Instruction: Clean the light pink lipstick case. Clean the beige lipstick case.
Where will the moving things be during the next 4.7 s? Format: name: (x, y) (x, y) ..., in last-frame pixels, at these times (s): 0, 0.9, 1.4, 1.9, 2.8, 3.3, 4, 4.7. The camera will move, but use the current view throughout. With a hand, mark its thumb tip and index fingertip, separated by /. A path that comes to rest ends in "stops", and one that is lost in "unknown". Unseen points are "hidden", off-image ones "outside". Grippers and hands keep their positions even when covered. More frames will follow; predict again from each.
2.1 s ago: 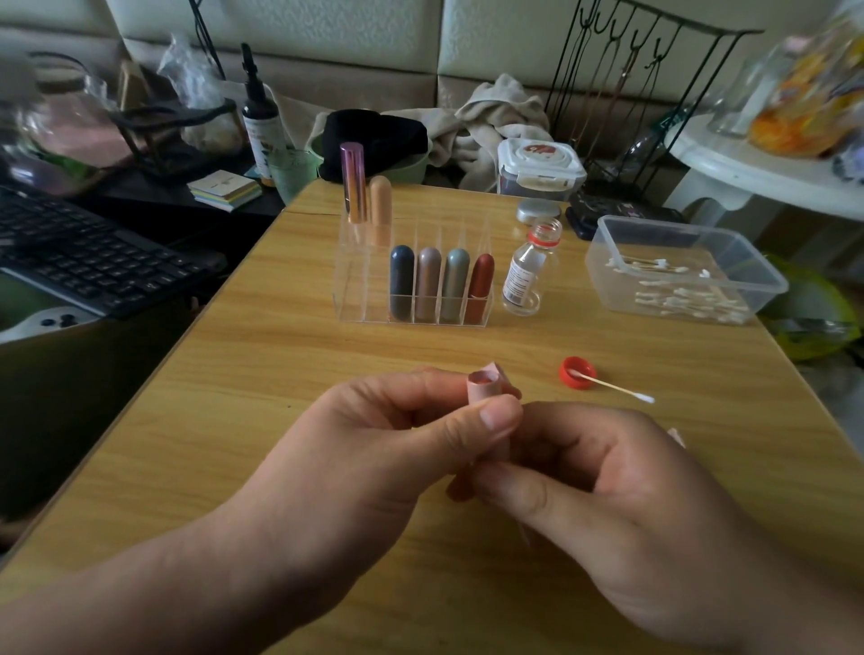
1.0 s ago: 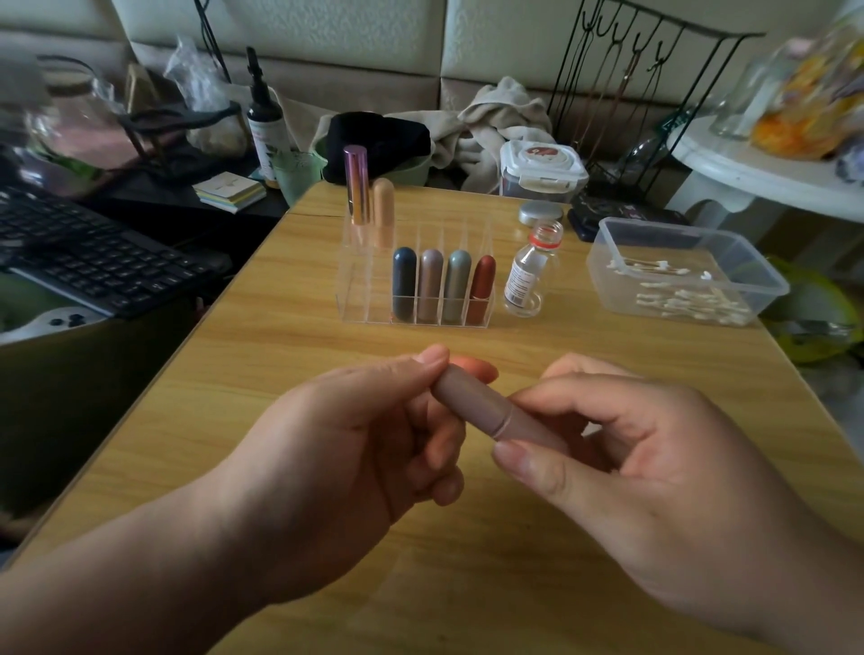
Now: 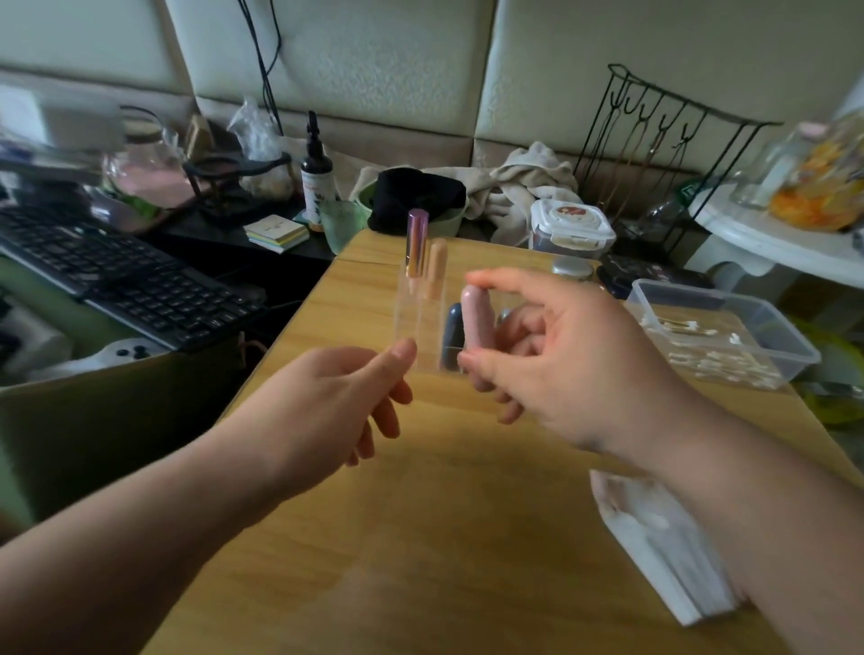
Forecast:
light pink lipstick body: (481, 367) (429, 351) stops
light pink lipstick cap: (477, 311) (434, 318) stops
beige lipstick body: (432, 285) (432, 285) (432, 283) (455, 239) (575, 500) (538, 461) (527, 463) (494, 425)
beige lipstick cap: (437, 255) (437, 255) (437, 250) (474, 195) (713, 370) (567, 441) stops
stained white tissue: (666, 544) (666, 544) (666, 544) (666, 544) (666, 544) (666, 544) (666, 544) (619, 548)
left hand: (420, 342)/(428, 400) (428, 400)/(393, 435) (427, 390)/(404, 414) (441, 396)/(425, 401) (608, 555)/(594, 525) (574, 516)/(548, 488) (546, 503)/(532, 471) (514, 464)/(496, 419)
right hand: (464, 362)/(459, 269) (411, 315)/(432, 287) (434, 251)/(436, 216) (467, 202)/(475, 164) (705, 367)/(722, 352) (556, 452)/(561, 433) (614, 495)/(612, 459) (559, 473)/(563, 479)

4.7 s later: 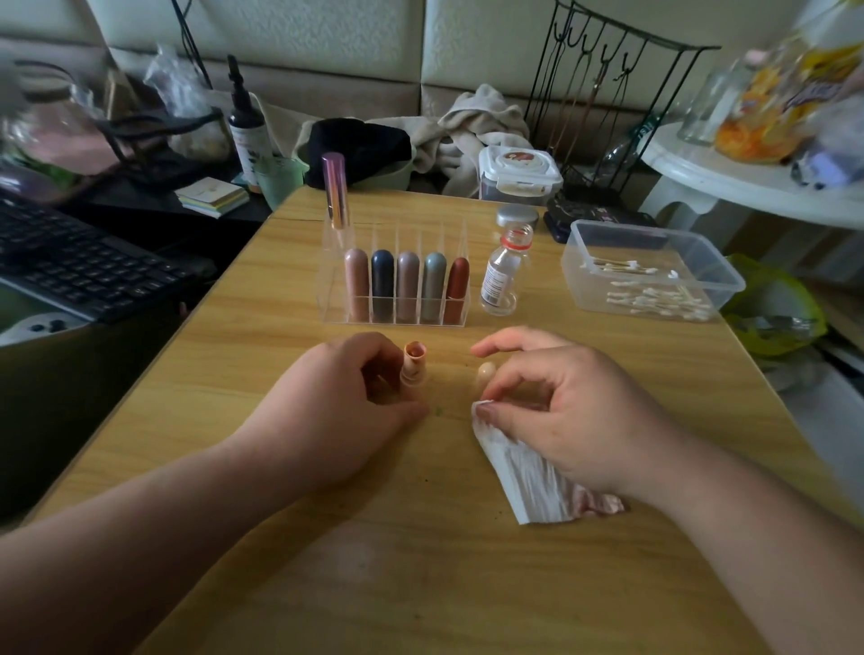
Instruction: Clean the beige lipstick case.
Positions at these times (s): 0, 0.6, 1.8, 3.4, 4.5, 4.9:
beige lipstick cap: (485, 377) (493, 456) (444, 469) (457, 469) (471, 467) (472, 461)
stained white tissue: (537, 475) (562, 583) (625, 549) (566, 526) (595, 599) (572, 497)
left hand: (434, 405)/(417, 363) (515, 529)/(501, 454) (504, 552)/(517, 502) (467, 451)/(483, 486) (469, 482)/(467, 439) (469, 403)/(479, 508)
right hand: (477, 410)/(480, 414) (515, 487)/(518, 475) (586, 498)/(554, 477) (468, 555)/(462, 497) (504, 553)/(512, 451) (494, 485)/(528, 458)

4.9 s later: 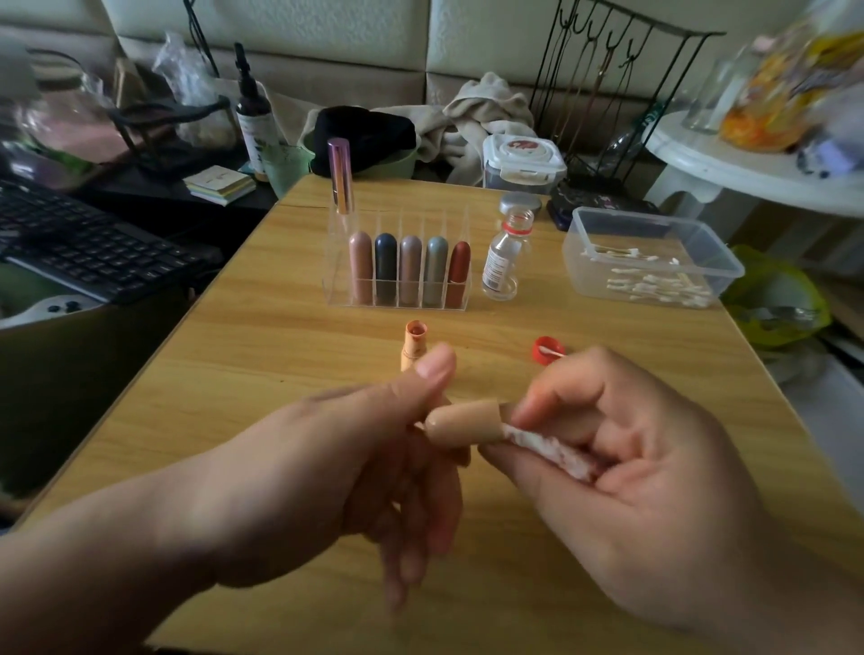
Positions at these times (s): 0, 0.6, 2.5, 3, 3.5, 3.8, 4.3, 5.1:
beige lipstick body: (413, 348) (413, 348) (413, 348) (413, 348) (413, 348) (419, 314) (486, 366) (493, 380)
beige lipstick cap: (466, 423) (444, 424) (395, 439) (351, 398) hidden hidden hidden hidden
stained white tissue: (558, 452) (560, 558) (598, 510) (592, 513) (576, 515) stops
left hand: (463, 366)/(474, 473) (458, 440)/(448, 435) (412, 419)/(428, 430) (390, 406)/(375, 399) (447, 381)/(410, 325) (462, 336)/(438, 334) (541, 405)/(504, 374) (479, 365)/(502, 371)
right hand: (486, 444)/(517, 418) (477, 497)/(450, 364) (539, 469)/(497, 409) (543, 446)/(515, 378) (513, 422)/(501, 379) (505, 419)/(505, 364) (473, 422)/(505, 430) (511, 436)/(488, 463)

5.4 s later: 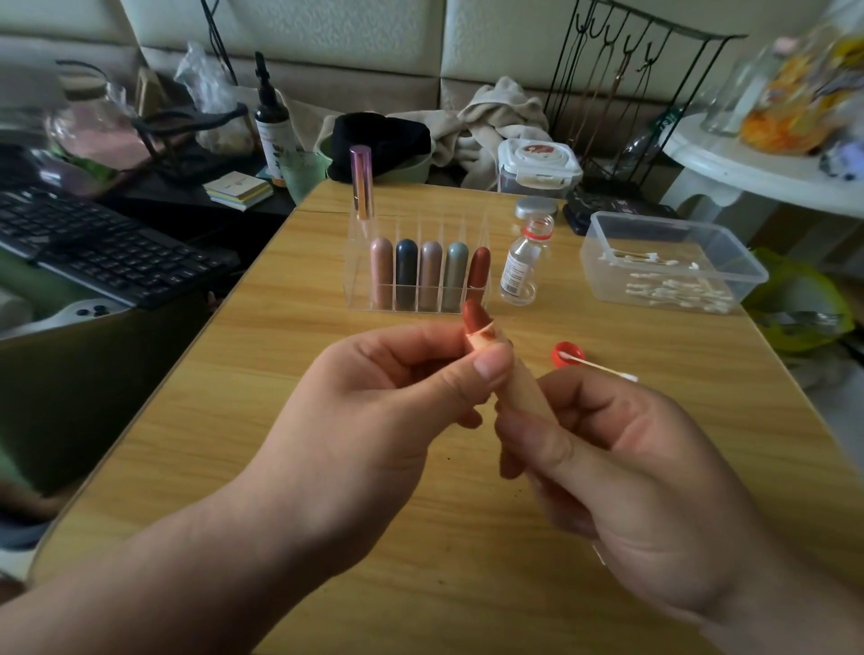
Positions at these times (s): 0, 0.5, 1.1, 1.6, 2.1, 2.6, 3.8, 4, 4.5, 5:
beige lipstick body: (514, 382) (508, 369) (508, 404) (528, 411) (538, 391) (548, 395) (553, 425) (572, 423) (556, 422) (564, 432)
stained white tissue: (611, 521) (621, 518) (633, 515) (592, 553) (601, 558) (595, 502) (523, 421) (520, 418) (509, 407) (571, 501)
left hand: (498, 359)/(513, 366) (535, 404)/(543, 418) (545, 479)/(532, 448) (559, 486)/(562, 470) (573, 470)/(570, 449) (595, 450)/(570, 440) (594, 540)/(522, 442) (566, 464)/(589, 517) (559, 478)/(541, 478) (559, 469)/(567, 523)
right hand: (519, 438)/(511, 442) (520, 417)/(472, 438) (549, 462)/(553, 429) (560, 446)/(565, 450) (567, 421)/(561, 430) (629, 425)/(570, 429) (570, 453)/(563, 462) (587, 443)/(577, 458) (594, 467)/(565, 449) (592, 444)/(559, 447)

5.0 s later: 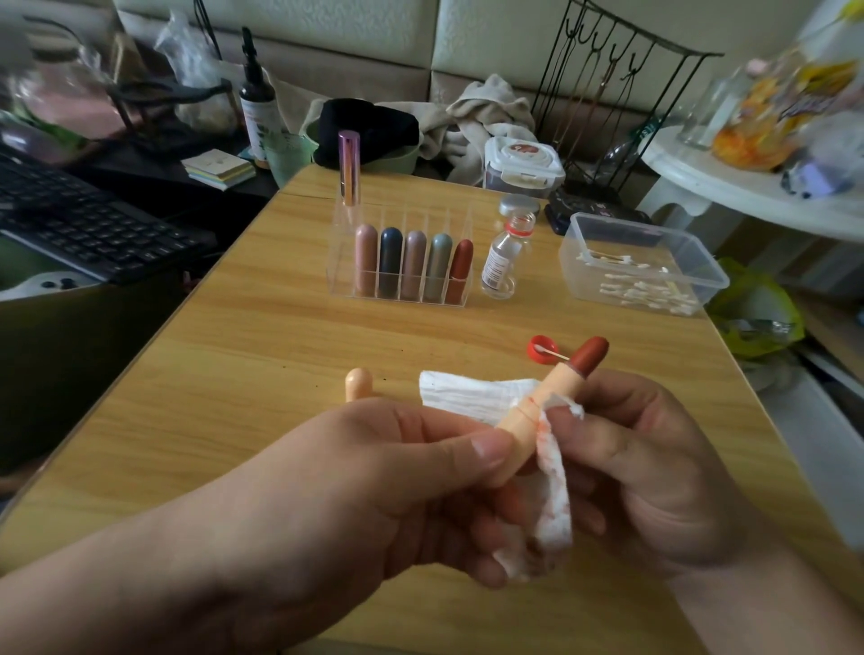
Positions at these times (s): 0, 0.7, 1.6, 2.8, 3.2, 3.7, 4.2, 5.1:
beige lipstick body: (535, 411) (530, 419) (540, 416) (543, 436) (533, 437) (529, 429) (520, 427) (531, 427)
stained white tissue: (537, 466) (508, 512) (525, 478) (540, 502) (519, 489) (517, 485) (507, 479) (511, 480)
left hand: (528, 445)/(534, 495) (546, 491)/(530, 431) (530, 431)/(520, 493) (527, 483)/(502, 436) (515, 480)/(504, 421) (507, 471)/(511, 406) (507, 482)/(510, 389) (499, 473)/(505, 390)
right hand: (560, 420)/(529, 425) (528, 468)/(537, 433) (530, 457)/(543, 437) (555, 451)/(553, 427) (552, 465)/(549, 434) (556, 463)/(556, 437) (553, 465)/(554, 437) (566, 460)/(575, 437)

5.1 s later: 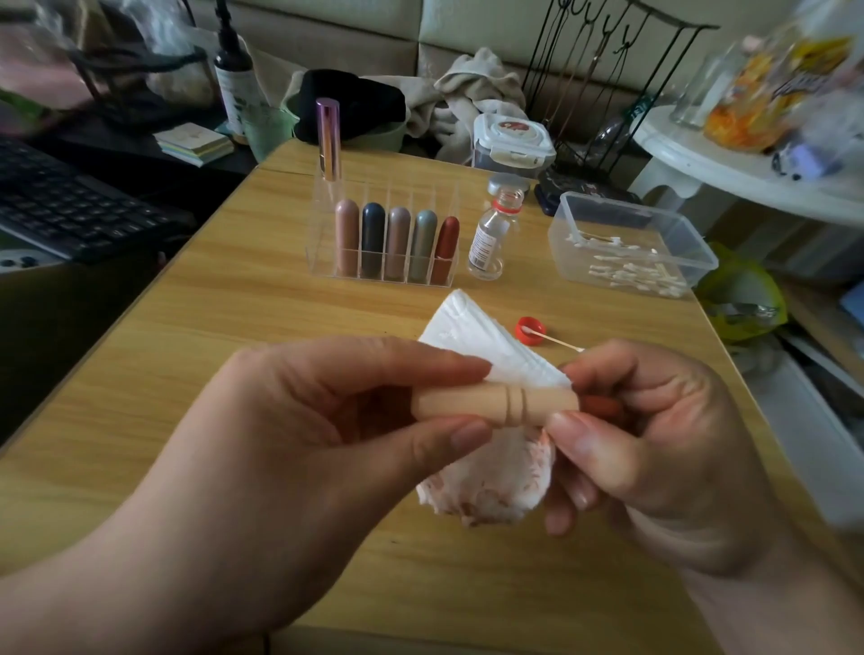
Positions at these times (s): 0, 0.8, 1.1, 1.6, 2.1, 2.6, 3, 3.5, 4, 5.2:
beige lipstick body: (512, 405) (493, 401) (502, 399) (525, 413) (519, 410) (516, 420) (519, 420) (514, 434) (505, 393) (499, 417)
stained white tissue: (491, 462) (485, 449) (492, 454) (491, 367) (511, 463) (482, 508) (472, 515) (472, 517) (531, 494) (508, 511)
left hand: (478, 454)/(485, 367) (482, 440)/(471, 409) (468, 423)/(472, 374) (504, 446)/(498, 393) (495, 381)/(515, 501) (512, 501)/(492, 409) (510, 477)/(480, 413) (543, 576)/(487, 460) (505, 431)/(507, 441) (522, 495)/(492, 442)
right hand: (549, 440)/(558, 416) (547, 436)/(527, 377) (551, 430)/(536, 377) (549, 436)/(547, 400) (511, 463)/(524, 388) (518, 455)/(516, 422) (522, 457)/(518, 418) (521, 472)/(514, 430) (547, 419)/(499, 374) (534, 401)/(499, 391)

